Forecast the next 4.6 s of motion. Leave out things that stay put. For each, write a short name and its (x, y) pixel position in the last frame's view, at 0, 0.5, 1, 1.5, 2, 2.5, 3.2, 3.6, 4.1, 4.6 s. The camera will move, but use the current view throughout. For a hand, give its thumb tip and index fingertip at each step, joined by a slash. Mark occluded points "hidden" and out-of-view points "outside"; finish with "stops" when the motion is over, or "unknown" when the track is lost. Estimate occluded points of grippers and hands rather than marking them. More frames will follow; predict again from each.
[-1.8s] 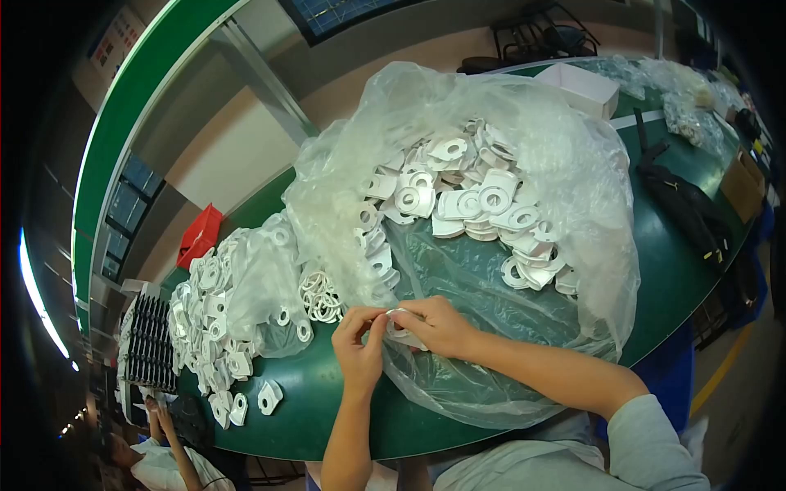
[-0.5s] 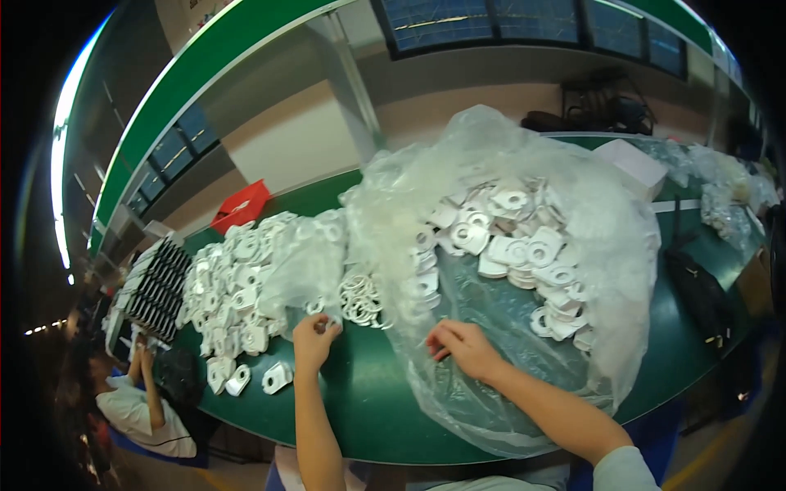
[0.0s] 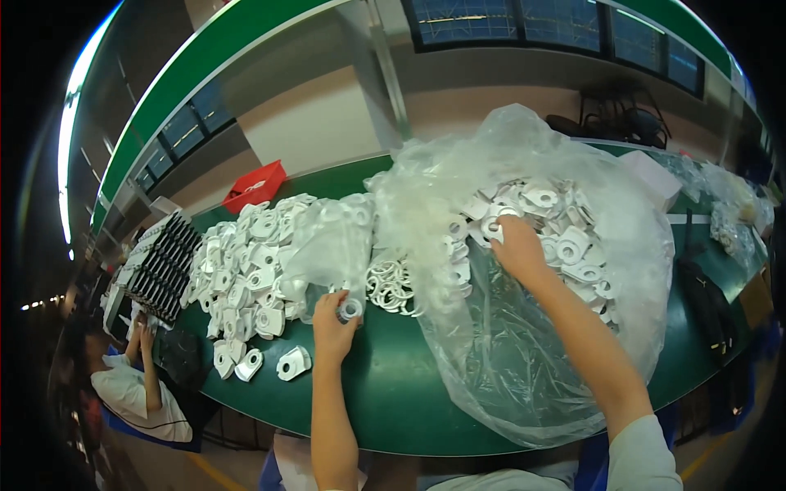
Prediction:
white plastic plate with hole: (507, 216) (502, 216) (453, 307) (470, 309) (462, 308) (464, 310) (457, 311) (445, 315) (459, 315) (462, 313)
small white ring insert: (350, 308) (341, 305) (442, 290) (462, 296) (457, 295) (461, 298) stops
left hand: (355, 319)/(347, 293) (352, 313)/(339, 292) (446, 306)/(445, 288) (456, 327)/(466, 305) (582, 484)/(599, 436) (393, 306)/(394, 295) (383, 305)/(381, 299) (367, 286)/(366, 284) (361, 294)/(358, 296) (372, 287)/(370, 279)
right hand: (493, 238)/(496, 225) (499, 240)/(499, 226) (456, 300)/(449, 291) (471, 301)/(467, 298) (468, 298)/(465, 296) (464, 302)/(464, 291) (446, 304)/(444, 300) (442, 309)/(438, 298) (456, 311)/(451, 307) (459, 305)/(454, 303)

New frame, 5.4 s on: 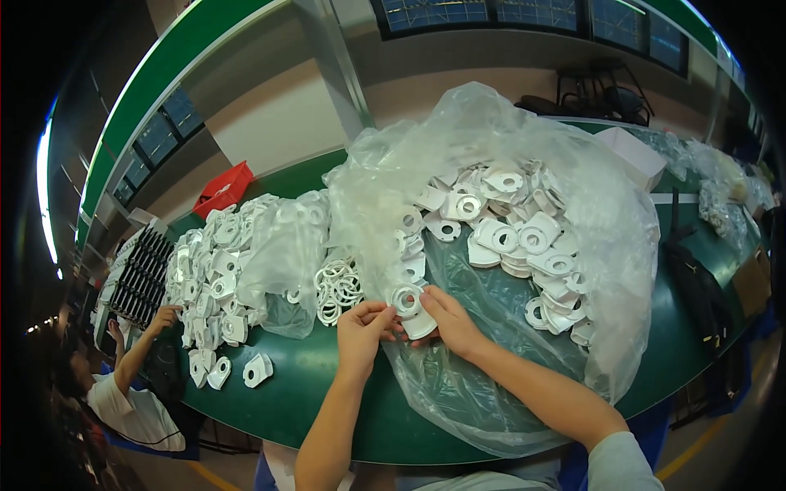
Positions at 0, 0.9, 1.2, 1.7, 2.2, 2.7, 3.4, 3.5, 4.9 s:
white plastic plate with hole: (413, 312) (413, 317) (415, 318) (411, 331) (371, 358) (204, 304) hidden hidden hidden
white plastic plate with hole: (464, 207) (464, 207) (464, 207) (464, 207) (464, 207) (464, 207) (457, 206) (451, 206) (403, 325)
thin white plastic ring: (392, 312) (402, 307) (407, 307) (405, 315) hidden hidden hidden hidden hidden
small white ring insert: hidden hidden hidden hidden hidden hidden (341, 297) (338, 296) (396, 312)
left hand: (391, 309)/(392, 308) (390, 310)/(393, 304) (392, 312)/(397, 305) (395, 318)/(398, 312) (351, 347)/(350, 340) (206, 303)/(205, 301) (344, 307)/(340, 291) (340, 305)/(337, 290) (382, 310)/(380, 300)
right hand: (424, 294)/(411, 300) (412, 320)/(407, 305) (412, 316)/(406, 303) (411, 318)/(408, 326) (425, 307)/(412, 321) (415, 319)/(410, 333) (463, 221)/(462, 206) (463, 220)/(461, 205) (404, 326)/(397, 301)

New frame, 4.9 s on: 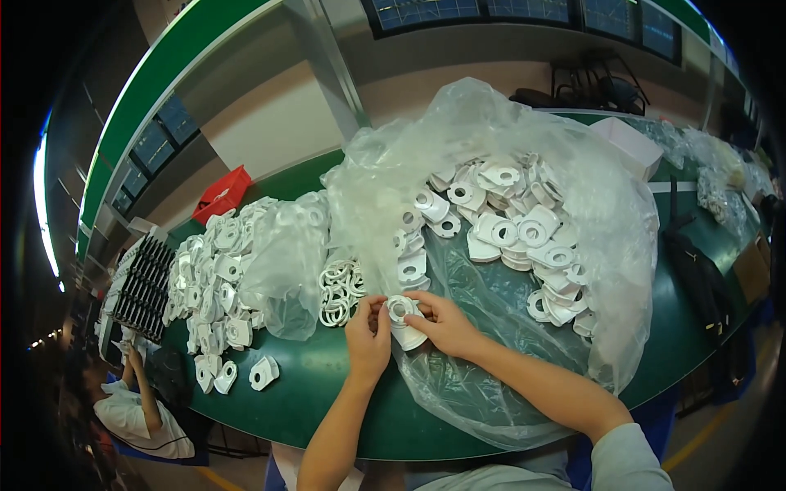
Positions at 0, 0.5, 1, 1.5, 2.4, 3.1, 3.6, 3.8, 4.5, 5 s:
white plastic plate with hole: (407, 322) (413, 318) (411, 323) (408, 323) (404, 339) (401, 323) (401, 323) (402, 324) (400, 319) (408, 318)
small white ring insert: (399, 309) (408, 309) (404, 314) (399, 315) (390, 339) (394, 314) (393, 315) (393, 316) (376, 310) (391, 311)
thin white plastic ring: hidden hidden (338, 312) (364, 316) (386, 337) (393, 314) (392, 315) (392, 316) (374, 310) (390, 311)
left hand: (385, 308)/(383, 298) (349, 309)/(349, 299) (351, 309)/(348, 304) (352, 304)/(357, 297) (393, 326)/(391, 314) (378, 313)/(381, 299) (375, 313)/(377, 299) (377, 314)/(380, 301) (369, 327)/(369, 299) (389, 331)/(382, 298)
right hand: (407, 322)/(400, 298) (416, 305)/(412, 304) (415, 304)/(412, 306) (411, 308)/(408, 309) (403, 339)/(392, 322) (408, 327)/(401, 308) (412, 333)/(398, 308) (407, 331)/(397, 309) (385, 319)/(383, 302) (409, 312)/(394, 303)

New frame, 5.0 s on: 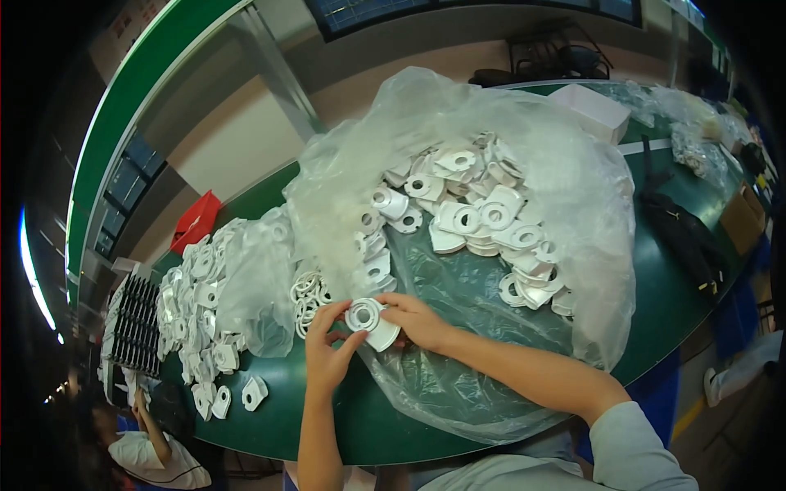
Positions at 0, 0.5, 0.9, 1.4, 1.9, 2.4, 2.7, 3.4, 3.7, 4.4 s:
white plastic plate with hole: (372, 323) (377, 324) (377, 322) (379, 323) (380, 323) (378, 330) (382, 339) (357, 368) (182, 346) hidden
left hand: (363, 336)/(351, 304) (366, 337)/(355, 304) (359, 332)/(351, 304) (354, 324)/(357, 313) (355, 325)/(357, 314) (355, 326)/(357, 316) (357, 328)/(358, 321) (325, 365)/(323, 357) (179, 357)/(170, 351) (322, 338)/(313, 324)
right hand: (380, 314)/(365, 307) (378, 327)/(370, 307) (379, 326)/(370, 306) (380, 325)/(369, 311) (375, 322)/(370, 318) (374, 322)/(370, 323) (376, 323)/(381, 329) (387, 314)/(382, 331) (377, 330)/(378, 346) (395, 212)/(394, 189)

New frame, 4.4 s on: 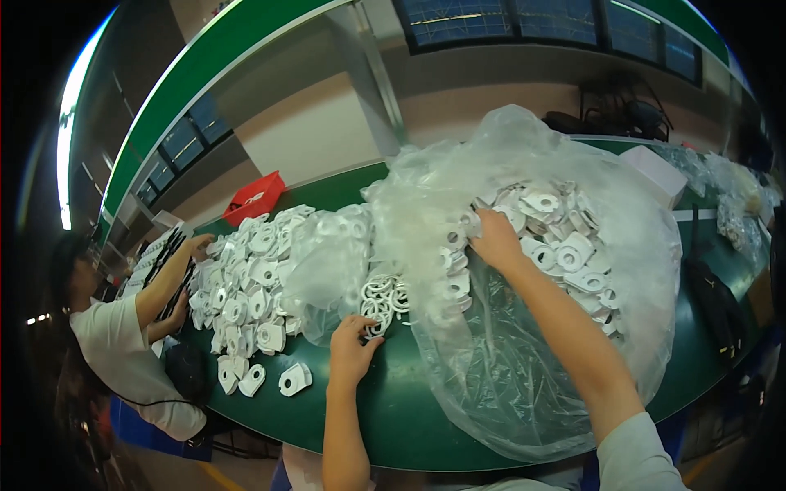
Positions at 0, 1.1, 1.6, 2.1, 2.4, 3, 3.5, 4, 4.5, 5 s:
white plastic plate with hole: (472, 225) (434, 327) (431, 330) (435, 328) (436, 328) (430, 328) (444, 329) stops
small white ring insert: hidden hidden (327, 316) (407, 315) (423, 324) (418, 323) (437, 320) stops
thin white plastic ring: hidden hidden hidden hidden hidden hidden (361, 319) (359, 312) (389, 309) (424, 316)
left hand: (378, 342)/(374, 326) (331, 308)/(326, 304) (328, 320)/(326, 316) (388, 317)/(395, 317) (411, 330)/(414, 322) (414, 332)/(412, 321) (359, 315)/(355, 308) (363, 308)/(361, 302) (381, 313)/(381, 305) (417, 323)/(414, 318)
right hand: (472, 238)/(475, 217) (445, 325)/(428, 320) (432, 336)/(420, 329) (434, 330)/(421, 317) (435, 328)/(425, 319) (429, 346)/(429, 314) (438, 327)/(429, 323) (439, 324)/(430, 319) (445, 309)/(428, 314) (447, 307)/(426, 317)

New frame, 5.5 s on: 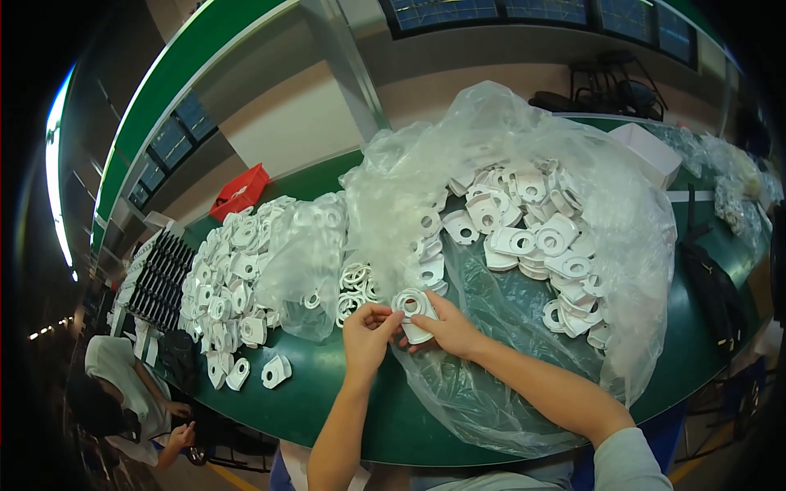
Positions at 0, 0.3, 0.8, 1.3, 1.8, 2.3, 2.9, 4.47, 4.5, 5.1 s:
white plastic plate with hole: (415, 315) (415, 319) (413, 320) (414, 321) (412, 331) (411, 327) (223, 299) hidden hidden hidden
small white ring insert: (410, 304) (409, 307) (408, 311) (409, 313) (407, 322) (405, 318) hidden hidden hidden hidden
left hand: (398, 313)/(393, 312) (397, 316)/(392, 307) (392, 314)/(393, 308) (395, 315)/(398, 307) (399, 316)/(400, 310) (402, 327)/(400, 307) (215, 302)/(209, 293) (393, 307)/(393, 301) stops
right hand: (412, 315)/(403, 303) (412, 321)/(402, 304) (409, 325)/(402, 310) (413, 306)/(406, 316) (412, 308)/(407, 325) (419, 299)/(407, 317) (419, 305)/(406, 322) (432, 295)/(436, 285) (432, 295)/(436, 284) (425, 302)/(427, 292)

